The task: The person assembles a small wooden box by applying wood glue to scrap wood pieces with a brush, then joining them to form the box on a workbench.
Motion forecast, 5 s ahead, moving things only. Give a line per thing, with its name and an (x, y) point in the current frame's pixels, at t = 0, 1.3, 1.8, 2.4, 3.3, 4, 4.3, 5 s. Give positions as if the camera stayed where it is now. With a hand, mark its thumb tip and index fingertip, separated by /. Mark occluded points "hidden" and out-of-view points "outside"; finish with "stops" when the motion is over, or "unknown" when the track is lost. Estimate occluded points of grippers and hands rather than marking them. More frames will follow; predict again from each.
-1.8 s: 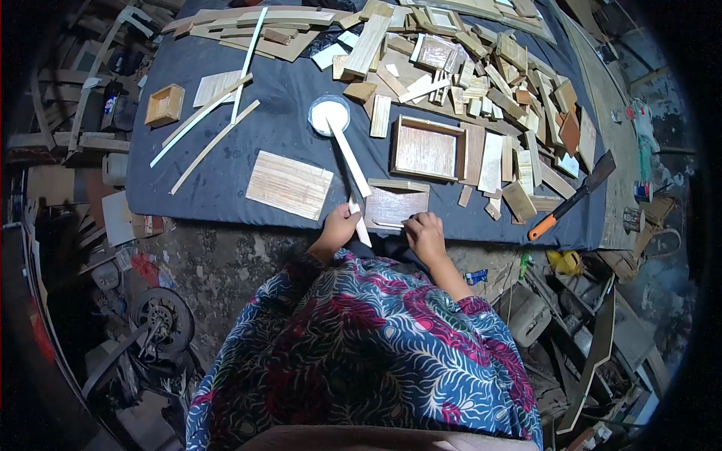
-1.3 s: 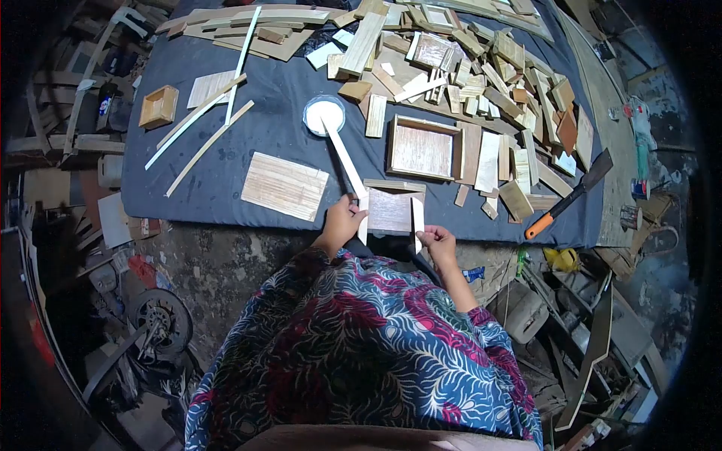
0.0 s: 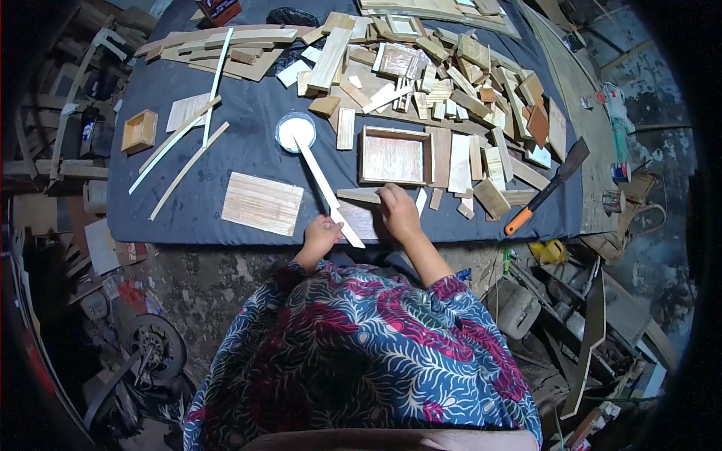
pale mitered wood strip: (347, 229) (350, 227) (344, 229) (368, 221) (366, 233) stops
pale mitered wood strip: (421, 202) (415, 213) (361, 198) (370, 197) stops
triangular wood piece: (361, 196) (462, 210) stops
left hand: (342, 224)/(338, 222) (341, 223)/(338, 221) (335, 226)/(333, 224) (342, 218)/(339, 217) (345, 236)/(343, 227) (342, 202)/(340, 194) (344, 199)/(342, 192) (348, 237)/(346, 221)
right hand: (384, 205)/(382, 190) (413, 226)/(422, 224) (379, 202)/(380, 195) (391, 231)/(394, 226) (395, 235)/(393, 228) (397, 203)/(400, 198) (396, 202)/(399, 198) (393, 238)/(393, 226)

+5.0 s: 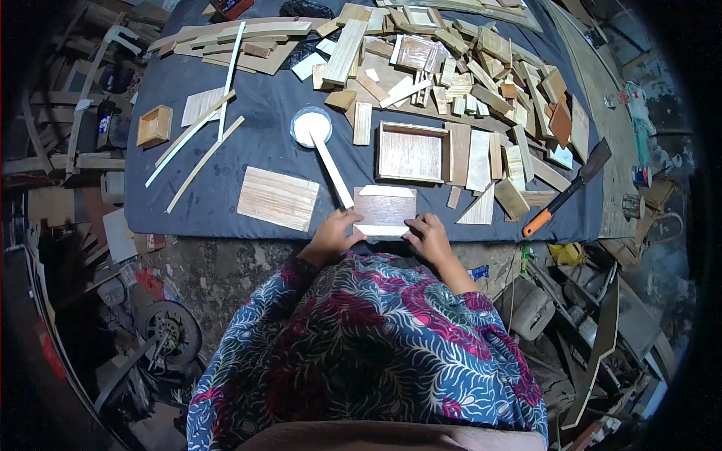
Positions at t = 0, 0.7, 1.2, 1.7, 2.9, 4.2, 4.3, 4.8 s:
short pale wood strip: hidden hidden hidden hidden hidden hidden (509, 68) (440, 155)
left hand: (363, 235)/(361, 219) (358, 205)/(356, 193) (360, 200)/(357, 188) (358, 199)/(356, 194) (347, 222)/(341, 223) (380, 238)/(377, 238) (395, 234)/(392, 232) (451, 154)/(455, 148)
right hand: (408, 237)/(409, 224) (416, 206)/(418, 198) (416, 200)/(416, 194) (417, 198)/(416, 193) (487, 185)/(490, 177) (501, 65)/(508, 65) (507, 69)/(510, 71) (466, 173)/(470, 164)

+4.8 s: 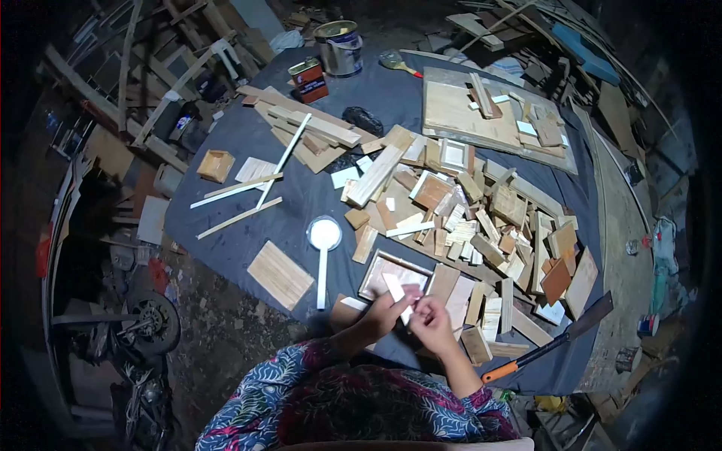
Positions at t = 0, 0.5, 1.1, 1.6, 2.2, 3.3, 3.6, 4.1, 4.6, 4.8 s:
short pale wood strip: (397, 295) (369, 317) (377, 314) (369, 315) (365, 311) (358, 316) (370, 310) (373, 314) (385, 314) (378, 316)
small shallow wooden box: (509, 204) (504, 201) (442, 196) (438, 206) stops
striped square wooden block: hidden hidden (507, 209) (507, 209) (507, 209) (507, 209) (507, 209) (499, 212) (464, 188) (467, 187)
small oblong wood block: hidden hidden hidden hidden hidden (508, 197) (508, 197) (508, 197) (457, 176) (453, 170)
left hand: (407, 298)/(416, 293) (381, 323)/(387, 326) (391, 319)/(395, 322) (380, 323)/(385, 324) (379, 319)/(384, 316) (372, 324)/(376, 323) (384, 317)/(387, 318) (387, 320)/(390, 321) (399, 320)/(402, 321) (392, 321)/(395, 322)
right hand: (413, 316)/(418, 311) (510, 220)/(517, 188) (455, 200)/(464, 183) (467, 196)/(474, 176) (499, 192)/(501, 184) (484, 246)/(494, 227) (485, 251)/(495, 243) (508, 215)/(519, 216) (479, 181)/(483, 174) (518, 196)/(527, 189)

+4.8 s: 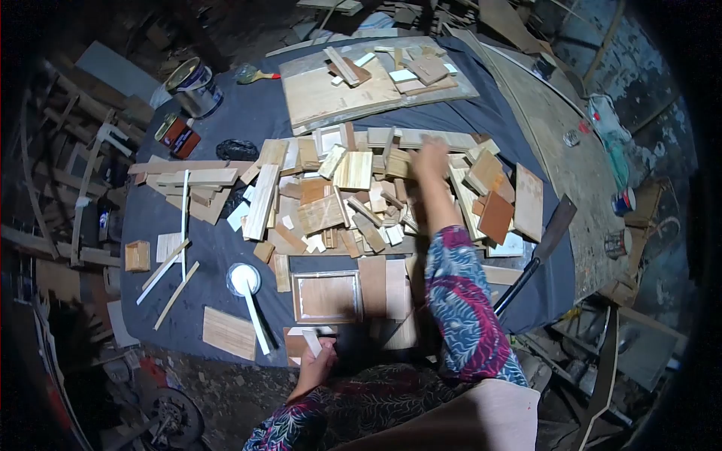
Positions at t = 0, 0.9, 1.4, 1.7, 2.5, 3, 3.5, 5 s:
pale square wood block: hidden (395, 160) (447, 133) (430, 170) (398, 187) (395, 191) (429, 154) hidden
short wooden stick: hidden hidden (390, 134) (390, 134) (414, 136) (361, 130) stops
right hand: (411, 153)/(419, 140) (401, 168)/(402, 159) (456, 124)/(450, 125) (435, 157)/(436, 163) (414, 144)/(414, 138) (403, 193)/(412, 183) (440, 154)/(450, 144) (446, 185)/(445, 168)

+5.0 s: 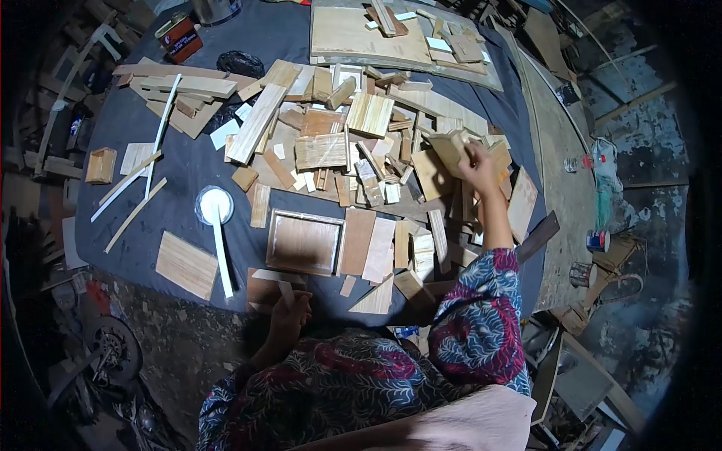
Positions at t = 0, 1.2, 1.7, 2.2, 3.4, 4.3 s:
short pale wood strip: (287, 294) (287, 307) (282, 309) (285, 308) (299, 307) (374, 279)
pale wooden box piece: (450, 151) (443, 135) stops
square plywood piece: (432, 174) (441, 165) (451, 153) (443, 171) (408, 195) (408, 195)
left hand: (303, 298)/(308, 297) (303, 312)/(308, 310) (300, 315)/(303, 311) (301, 311)/(306, 309) (292, 295)/(306, 283) outside
right hand: (462, 161)/(465, 145) (446, 183)/(449, 176) (472, 158)/(471, 166) (467, 177)/(465, 183) (298, 331)/(305, 300) (374, 295)/(392, 286)

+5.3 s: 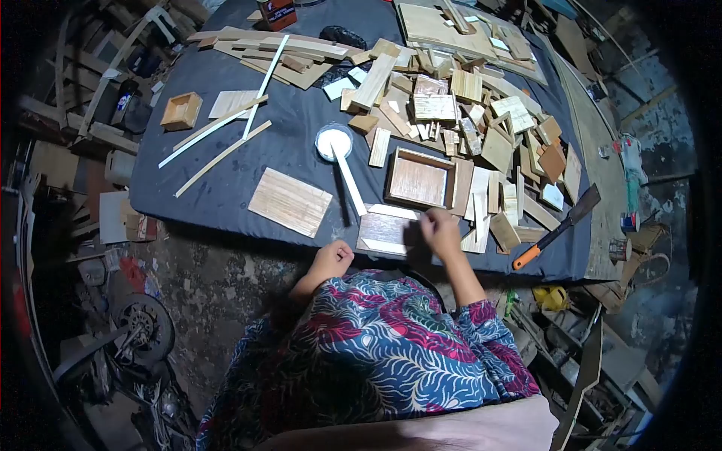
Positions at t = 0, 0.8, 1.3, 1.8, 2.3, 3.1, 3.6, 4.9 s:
pale mitered wood strip: (382, 246) (382, 246) (382, 246) (382, 246) (382, 246) (366, 243) (362, 235) (372, 226)
pale mitered wood strip: (393, 211) (393, 211) (392, 211) (395, 215) (412, 221) (379, 225) (406, 224) (408, 227)
left hand: (352, 257)/(349, 254) (365, 252)/(361, 260) (363, 251)/(361, 254) (357, 249)/(355, 249) (356, 244)/(356, 244) (352, 235)/(353, 234) (349, 236)/(342, 232) (362, 234)/(353, 225)
right hand: (423, 220)/(428, 216) (420, 232)/(424, 231) (416, 224)/(419, 212) (414, 228)/(421, 214) (425, 235)/(427, 233) (386, 241)/(393, 233) (409, 239)/(416, 236) (408, 241)/(418, 236)

